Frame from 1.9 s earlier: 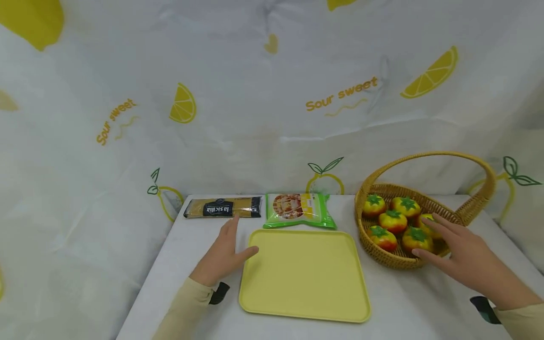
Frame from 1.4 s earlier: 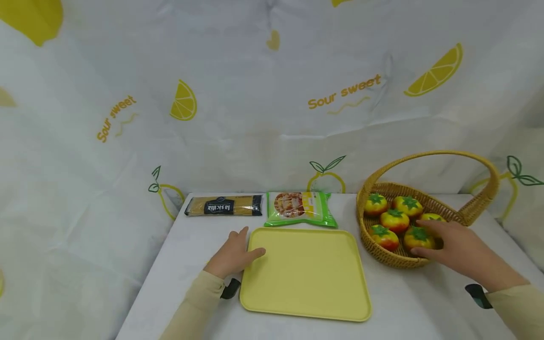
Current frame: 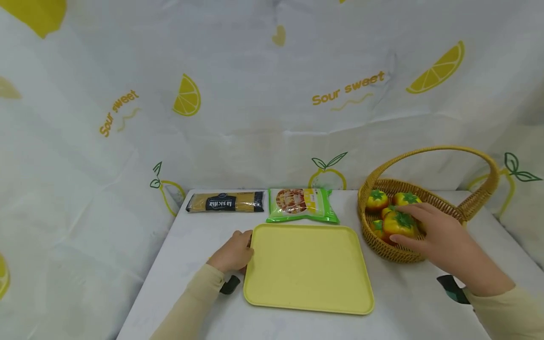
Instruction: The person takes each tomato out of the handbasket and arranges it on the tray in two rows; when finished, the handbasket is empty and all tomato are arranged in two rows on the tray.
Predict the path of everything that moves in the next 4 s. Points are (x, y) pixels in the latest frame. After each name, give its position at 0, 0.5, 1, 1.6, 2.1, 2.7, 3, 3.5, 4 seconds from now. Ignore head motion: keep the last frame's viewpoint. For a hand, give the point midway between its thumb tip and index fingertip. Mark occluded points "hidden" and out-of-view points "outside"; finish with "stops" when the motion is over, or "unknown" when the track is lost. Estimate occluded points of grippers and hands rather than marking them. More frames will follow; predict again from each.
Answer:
yellow-red tomato: (400, 226) (330, 228) (284, 234) (272, 241) stops
right hand: (400, 225) (330, 227) (284, 232) (271, 239) (271, 240) (272, 240) (283, 238) (384, 233) (440, 224)

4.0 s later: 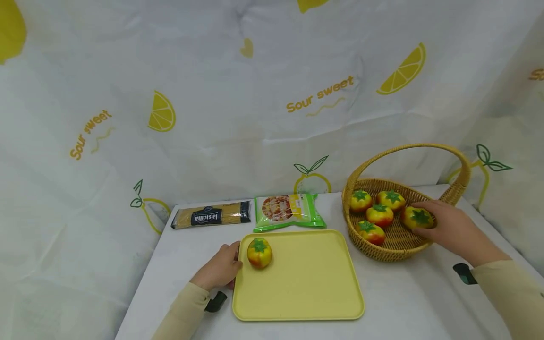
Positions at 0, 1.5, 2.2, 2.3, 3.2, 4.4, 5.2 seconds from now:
yellow-red tomato: (418, 218) (396, 221) (325, 232) (318, 233) (293, 248) stops
right hand: (423, 220) (399, 220) (328, 232) (320, 233) (294, 248) (294, 247) (367, 222)

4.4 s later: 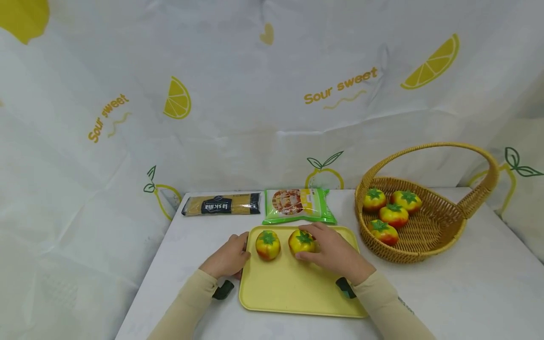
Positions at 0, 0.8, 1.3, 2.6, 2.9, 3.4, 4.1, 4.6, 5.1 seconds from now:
yellow-red tomato: (383, 232) (383, 232) (383, 230) (384, 220) (375, 216) (352, 225) (337, 237) (335, 243) (336, 244)
right hand: (304, 243) (381, 222) (390, 230) (393, 221) (384, 218) (361, 225) (346, 238) (345, 242) (345, 245)

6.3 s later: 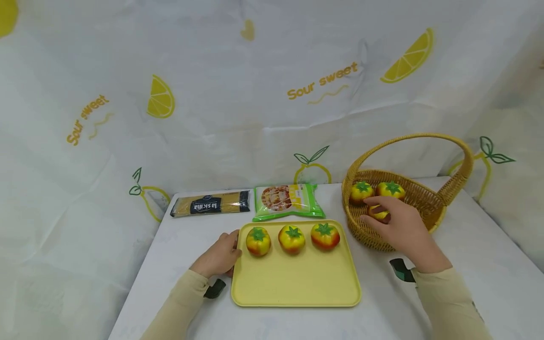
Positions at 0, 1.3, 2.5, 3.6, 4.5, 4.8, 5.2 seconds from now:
yellow-red tomato: (379, 212) (384, 211) (334, 221) (260, 276) stops
right hand: (370, 213) (389, 212) (339, 222) (263, 279) (263, 279) (266, 275) (318, 244)

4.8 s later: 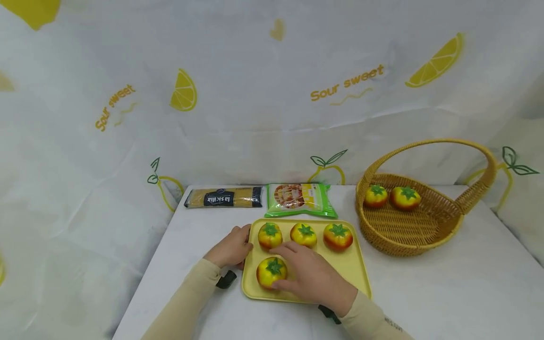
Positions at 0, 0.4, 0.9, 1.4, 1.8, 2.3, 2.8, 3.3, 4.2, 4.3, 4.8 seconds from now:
yellow-red tomato: (405, 197) (405, 197) (405, 197) (405, 198) (403, 199) (402, 200) (403, 205) (367, 229) (312, 267) stops
right hand: (277, 270) (330, 243) (408, 207) (417, 194) (414, 199) (411, 201) (408, 205) (371, 233) (318, 270) stops

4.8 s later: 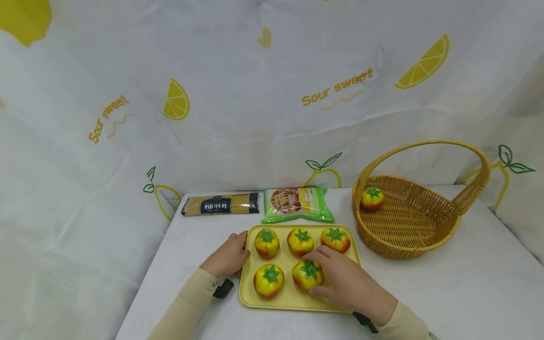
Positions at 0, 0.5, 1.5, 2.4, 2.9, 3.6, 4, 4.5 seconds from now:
right hand: (313, 278) (313, 279) (314, 275) (315, 281) (366, 225) (379, 193) (374, 197) (385, 198)

